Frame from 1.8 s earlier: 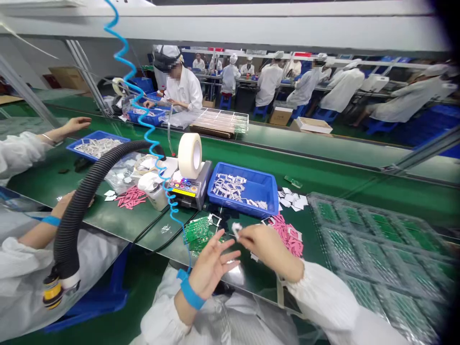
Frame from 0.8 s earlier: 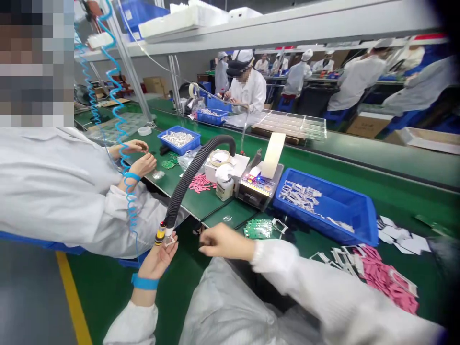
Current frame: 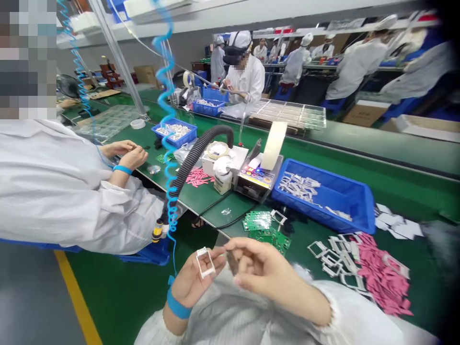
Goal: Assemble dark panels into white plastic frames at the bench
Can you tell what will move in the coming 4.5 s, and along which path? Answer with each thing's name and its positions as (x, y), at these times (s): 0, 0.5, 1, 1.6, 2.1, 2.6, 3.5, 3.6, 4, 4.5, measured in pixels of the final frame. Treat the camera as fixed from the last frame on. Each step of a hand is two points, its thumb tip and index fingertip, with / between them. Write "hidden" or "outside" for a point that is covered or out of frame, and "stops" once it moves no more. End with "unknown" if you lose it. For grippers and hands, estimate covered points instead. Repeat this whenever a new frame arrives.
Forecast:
white plastic frame: (206, 263) (312, 312) (346, 328) (331, 296) (306, 278) (314, 289) (348, 323) (345, 320) (333, 302) (298, 269)
dark panel: (232, 262) (321, 285) (342, 291) (329, 271) (310, 258) (340, 278) (343, 284) (340, 282) (333, 276) (317, 260)
left hand: (199, 255)/(209, 251) (309, 314)/(325, 307) outside/(357, 321) (333, 295)/(338, 290) (308, 278)/(309, 271) (304, 274)/(324, 290) outside/(374, 316) outside/(372, 314) (337, 312)/(340, 294) (291, 258)/(305, 269)
right hand: (228, 281)/(220, 252) (331, 284)/(323, 274) (345, 278)/(348, 288) (342, 274)/(342, 288) (308, 272)/(302, 250) (350, 300)/(339, 263) (350, 272)/(350, 281) (347, 272)/(347, 280) (338, 267)/(336, 275) (313, 269)/(305, 261)

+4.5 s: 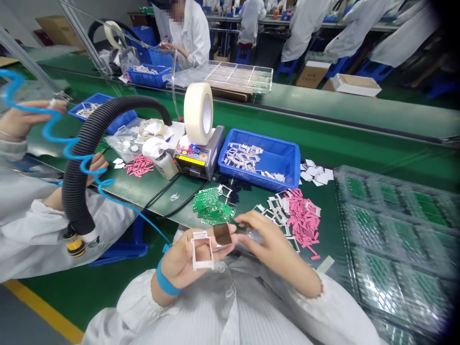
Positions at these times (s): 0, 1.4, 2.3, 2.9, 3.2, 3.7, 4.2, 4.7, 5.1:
white plastic frame: (202, 250) (232, 287) (225, 246) (238, 257) (224, 261) (221, 253) (199, 250) (217, 237) (215, 232)
dark panel: (222, 235) (232, 287) (226, 245) (238, 257) (224, 261) (221, 252) (199, 249) (217, 237) hidden
white backing sheet: hidden hidden (309, 175) (255, 246) (239, 245) (245, 238) (219, 233) (245, 221) (221, 232)
left hand: (193, 242)/(213, 246) (240, 265)/(247, 288) (220, 236)/(233, 236) (232, 246)/(250, 251) (217, 253)/(236, 252) (215, 247)/(230, 242) (190, 239)/(209, 243) (207, 239)/(221, 224) (215, 240)/(218, 219)
right hand: (239, 235)/(236, 228) (237, 274)/(218, 280) (306, 176)/(310, 173) (260, 245)/(251, 252) (247, 245)/(226, 244) (227, 228)/(217, 227) (238, 233)/(233, 229) (245, 224)/(231, 210) (227, 240)/(213, 235)

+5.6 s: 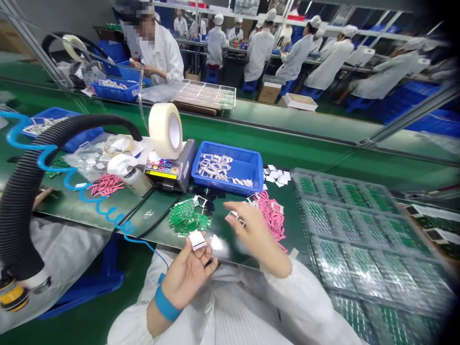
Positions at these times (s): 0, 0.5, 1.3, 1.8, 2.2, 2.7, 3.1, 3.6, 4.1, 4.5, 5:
white plastic frame: (198, 242) (198, 244) (198, 248) (179, 242) (170, 254) (57, 286) (57, 288) (159, 246) (162, 248) (153, 241) (162, 266)
dark panel: hidden hidden hidden hidden hidden (56, 285) (93, 271) (160, 245) (162, 248) hidden hidden
white backing sheet: (197, 239) (198, 241) (197, 246) (179, 239) hidden hidden hidden hidden hidden hidden (161, 264)
pink connector strip: hidden (264, 212) (202, 254) (187, 247) hidden hidden hidden hidden hidden hidden hidden
left hand: (191, 235)/(202, 233) (193, 237)/(203, 233) (190, 246)/(202, 235) (171, 242)/(180, 226) (161, 265)/(162, 250) (50, 292)/(50, 273) (47, 294)/(50, 274) (154, 252)/(163, 237) (158, 251)/(165, 235) (158, 243)/(161, 236) (156, 262)/(169, 249)
right hand: (227, 218)/(222, 209) (264, 209)/(267, 212) (208, 246)/(204, 254) (186, 249)/(186, 239) (172, 253)/(169, 247) (174, 184)/(173, 185) (165, 188)/(164, 193) (157, 259)/(159, 269) (171, 237)/(172, 245) (151, 283)/(147, 245) (166, 270)/(162, 270)

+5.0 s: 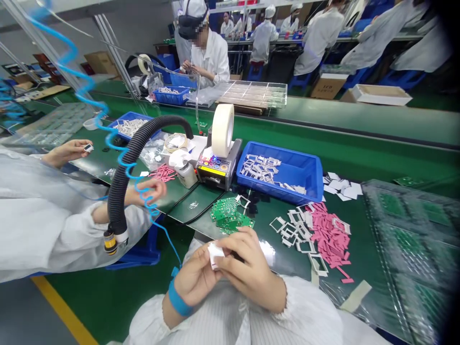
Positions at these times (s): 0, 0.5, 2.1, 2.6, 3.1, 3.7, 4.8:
white plastic frame: (216, 256) (201, 239) hidden hidden hidden hidden hidden
white backing sheet: (216, 254) (200, 237) hidden hidden hidden hidden hidden
green circuit board: hidden (225, 204) (247, 213) (340, 154) (344, 156) hidden hidden
white plastic frame: hidden hidden hidden hidden (291, 162) (265, 192) hidden
left hand: (211, 250)/(220, 242) (197, 240)/(199, 225) (235, 237)/(228, 211) unknown
right hand: (221, 261)/(218, 259) (230, 210)/(228, 204) (258, 230)/(256, 218) (331, 160)/(337, 155) (292, 166)/(291, 160) (267, 199)/(268, 202) unknown

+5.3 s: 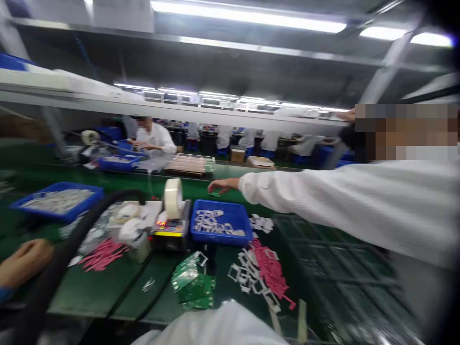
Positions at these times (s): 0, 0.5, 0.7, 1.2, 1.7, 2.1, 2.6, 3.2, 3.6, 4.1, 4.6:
white plastic frame: hidden hidden outside outside (213, 344) (185, 313) (186, 327) (187, 339) outside outside (195, 343)
dark panel: hidden (166, 332) (186, 325) (209, 313) (211, 307) (191, 290) (190, 298) (207, 311) (200, 314) (207, 317) (200, 304)

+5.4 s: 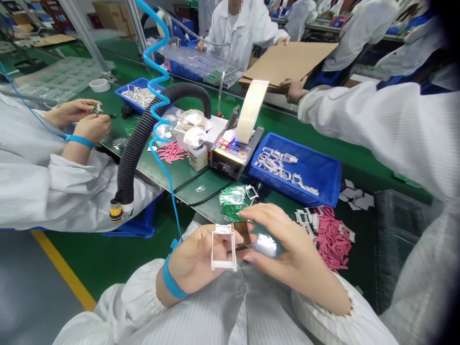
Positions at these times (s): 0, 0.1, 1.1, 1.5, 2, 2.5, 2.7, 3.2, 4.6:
white plastic frame: (224, 247) (223, 246) (229, 240) (228, 233) (235, 243) (236, 242) (239, 243) (239, 239) (249, 238)
dark panel: (242, 235) (241, 233) (229, 241) (228, 233) (235, 242) (236, 242) (239, 243) (239, 239) (248, 239)
white backing sheet: hidden hidden hidden hidden hidden hidden hidden (359, 200) (263, 227)
left hand: (215, 230)/(239, 241) (215, 230)/(240, 239) (219, 236)/(236, 226) (220, 231)/(232, 220) (227, 236)/(244, 231) (230, 233)/(244, 232) (234, 234)/(247, 233) (232, 231)/(245, 228) (243, 232)/(259, 231)
right hand: (245, 246)/(240, 217) (244, 242)/(240, 219) (234, 261)/(227, 225) (285, 220)/(281, 209) (260, 205)/(268, 205) (347, 225)/(352, 224) (337, 211)/(342, 209) (366, 200)/(364, 198) (279, 238)/(277, 246)

